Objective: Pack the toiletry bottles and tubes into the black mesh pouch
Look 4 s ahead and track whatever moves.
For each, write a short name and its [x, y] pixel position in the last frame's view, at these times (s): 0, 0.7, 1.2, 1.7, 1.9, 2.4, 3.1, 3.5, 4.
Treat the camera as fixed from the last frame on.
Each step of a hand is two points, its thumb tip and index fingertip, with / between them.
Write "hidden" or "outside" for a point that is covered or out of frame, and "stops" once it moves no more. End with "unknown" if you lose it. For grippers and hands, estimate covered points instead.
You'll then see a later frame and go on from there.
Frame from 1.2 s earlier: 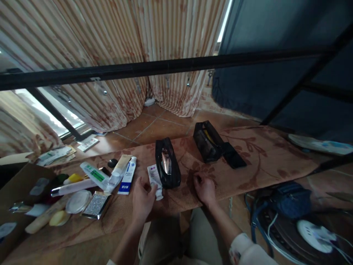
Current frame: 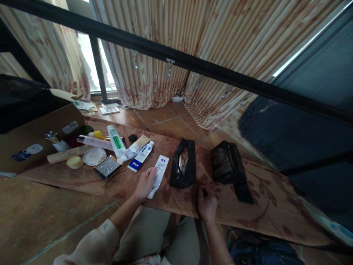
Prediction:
left hand: [158, 169]/[158, 176] [162, 180]/[159, 175] [160, 180]/[159, 178] [166, 181]/[161, 176] stops

